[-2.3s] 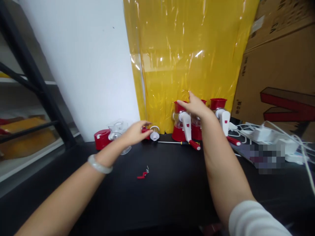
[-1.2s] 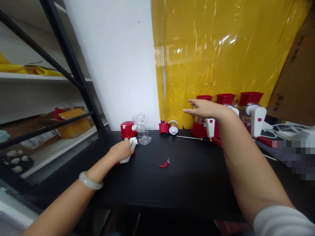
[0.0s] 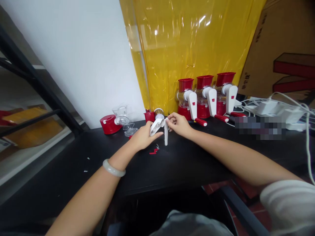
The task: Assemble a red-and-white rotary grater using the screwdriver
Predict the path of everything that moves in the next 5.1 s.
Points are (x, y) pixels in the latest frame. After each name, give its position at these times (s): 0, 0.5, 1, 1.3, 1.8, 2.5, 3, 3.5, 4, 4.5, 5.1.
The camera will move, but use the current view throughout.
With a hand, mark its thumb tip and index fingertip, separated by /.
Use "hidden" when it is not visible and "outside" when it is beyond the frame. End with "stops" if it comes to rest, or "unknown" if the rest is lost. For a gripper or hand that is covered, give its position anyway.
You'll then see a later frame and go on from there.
white crank handle with red grip: (155, 127) (152, 124) (150, 120) (150, 121) (148, 122) (147, 123) (154, 128) (156, 129) (157, 130) (159, 129) (160, 131)
flat white crank cover plate: (166, 133) (178, 133) (178, 134) (177, 134) (177, 134) hidden hidden hidden hidden hidden hidden
small red latch: (154, 152) (154, 152) (154, 152) (155, 146) (158, 137) (163, 124) (162, 128) (161, 128) (162, 129) (163, 130) hidden
left hand: (162, 133)/(155, 128) (152, 130)/(151, 121) (151, 125)/(148, 113) (151, 126)/(148, 118) (149, 126)/(146, 118) (149, 115)/(150, 121) (158, 121)/(157, 127) (160, 124)/(160, 128) (162, 127)/(163, 129) (163, 128)/(163, 131) (166, 137)/(164, 136)
right hand: (165, 121)/(168, 121) (171, 123)/(171, 124) (160, 144)/(157, 143) (156, 153)/(151, 155) (157, 146)/(150, 149) (162, 128)/(162, 124) (160, 131)/(158, 129) (160, 131)/(159, 125) (160, 133)/(160, 125) (161, 131)/(160, 121) (161, 135)/(158, 121)

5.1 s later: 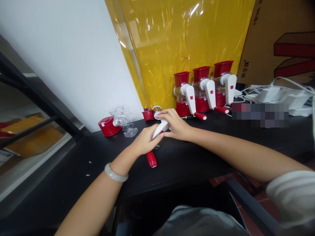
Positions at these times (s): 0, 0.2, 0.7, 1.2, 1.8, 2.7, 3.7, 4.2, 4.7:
white crank handle with red grip: (158, 130) (158, 130) (154, 133) (152, 130) (152, 121) (155, 124) stops
left hand: (164, 135)/(163, 135) (163, 132)/(165, 130) (157, 129)/(162, 134) (151, 131)/(159, 128) (152, 130)/(149, 124) (153, 134)/(151, 127) (158, 132)/(155, 126) (159, 132)/(156, 127) (161, 133)/(157, 127)
right hand: (159, 134)/(155, 120) (159, 134)/(155, 121) (161, 128)/(156, 118) (163, 124)/(156, 116) (159, 134)/(156, 131) (162, 143)/(163, 143) (161, 124)/(163, 124) stops

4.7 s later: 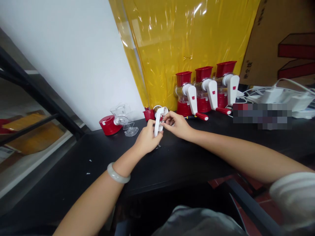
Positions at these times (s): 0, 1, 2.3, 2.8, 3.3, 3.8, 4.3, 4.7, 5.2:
white crank handle with red grip: (158, 123) (158, 121) (147, 119) (147, 119) (148, 119) (145, 118) (149, 120) (151, 123) (152, 125)
flat white crank cover plate: hidden (178, 133) (178, 133) (172, 130) (169, 126) (166, 121) (163, 119) (163, 122) (163, 123)
small red latch: (161, 119) (160, 117) (148, 113) (148, 115) (149, 116) (146, 114) (149, 119) hidden hidden
left hand: (162, 132)/(159, 127) (164, 130)/(159, 125) (151, 118)/(149, 118) (149, 120)/(147, 123) (149, 119)/(149, 124) (139, 116)/(149, 120) (160, 127)/(154, 117) (160, 128)/(154, 120) (161, 129)/(155, 122)
right hand: (161, 125)/(165, 122) (161, 123)/(165, 112) (167, 117)/(167, 111) (172, 132)/(169, 127) (169, 130)/(165, 124) (165, 126)/(161, 114) (162, 126)/(160, 108) (162, 128)/(156, 116) (159, 130)/(155, 120)

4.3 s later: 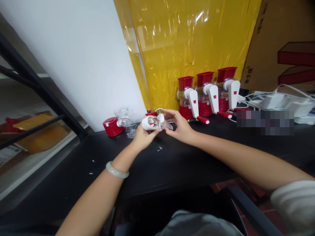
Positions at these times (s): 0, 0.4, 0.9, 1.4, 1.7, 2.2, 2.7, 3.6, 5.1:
white crank handle with red grip: (152, 123) (153, 126) (155, 128) (155, 129) (155, 129) (156, 130) (156, 130) (156, 131) (154, 121)
flat white crank cover plate: (165, 123) (165, 125) (165, 127) hidden hidden hidden hidden hidden (158, 125)
left hand: (162, 129)/(156, 120) (162, 131)/(157, 123) (162, 132)/(157, 125) (164, 133)/(158, 126) (165, 134)/(158, 126) (166, 134)/(159, 126) (165, 134)/(159, 125) (166, 135)/(161, 125) (159, 125)/(154, 115)
right hand: (164, 129)/(163, 112) (163, 131)/(158, 120) (161, 133)/(157, 123) (162, 135)/(158, 124) (162, 135)/(158, 124) (162, 135)/(159, 125) (161, 136)/(158, 125) (162, 136)/(161, 130) (160, 135)/(165, 133)

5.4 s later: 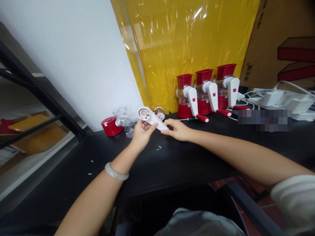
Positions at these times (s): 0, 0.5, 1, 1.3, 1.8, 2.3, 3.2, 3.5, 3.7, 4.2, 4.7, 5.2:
white crank handle with red grip: (153, 120) (154, 119) (157, 121) (159, 123) (159, 123) (159, 124) (160, 127) (161, 127) (161, 126) (162, 126) (162, 132) (163, 131)
flat white crank cover plate: (157, 123) (158, 122) (156, 125) (157, 127) (158, 127) (158, 126) (158, 129) (159, 129) (158, 128) (159, 127) (161, 131) (161, 129)
left hand: (159, 123)/(153, 113) (158, 123)/(154, 114) (161, 128)/(161, 118) (159, 127)/(161, 123) (161, 128)/(162, 124) (160, 128)/(157, 133) (160, 129)/(157, 134) (161, 130)/(158, 132) (160, 131)/(158, 132) (160, 131)/(160, 128) (164, 134)/(164, 132) (163, 133)/(163, 134)
right hand: (161, 132)/(166, 131) (160, 132)/(163, 129) (160, 128)/(159, 108) (160, 129)/(160, 116) (161, 127)/(162, 118) (169, 119)/(163, 112) (166, 123)/(163, 119) (166, 123)/(163, 119) (164, 133)/(160, 121) (166, 129)/(165, 122) (163, 135)/(166, 132) (163, 136)/(164, 129)

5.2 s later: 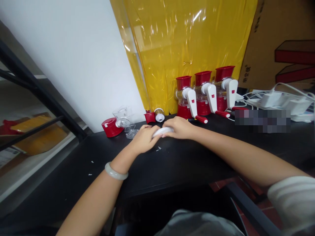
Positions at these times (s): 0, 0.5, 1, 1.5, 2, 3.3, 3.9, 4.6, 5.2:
white crank handle with red grip: (162, 132) (159, 127) (158, 127) (159, 125) (159, 125) (158, 129) (157, 130) (157, 133) (156, 134)
flat white crank cover plate: (160, 130) (157, 127) (155, 127) (157, 126) (157, 126) (156, 128) (155, 129) (155, 134) (154, 135)
screwdriver with black and yellow handle: hidden hidden hidden hidden hidden (188, 123) (182, 121) (195, 116) (188, 127)
left hand: (162, 135)/(162, 135) (159, 130)/(156, 123) (159, 128)/(157, 127) (158, 128)/(158, 129) (159, 129)/(159, 129) (155, 131)/(159, 128) (154, 132)/(158, 129) (154, 140)/(160, 134) (156, 146)/(161, 135)
right hand: (162, 137)/(164, 130) (162, 131)/(160, 123) (163, 130)/(160, 122) (163, 130)/(161, 122) (164, 130)/(161, 122) (195, 124)/(192, 119) (189, 120)/(189, 118) (202, 100)/(207, 103) (193, 111)/(196, 113)

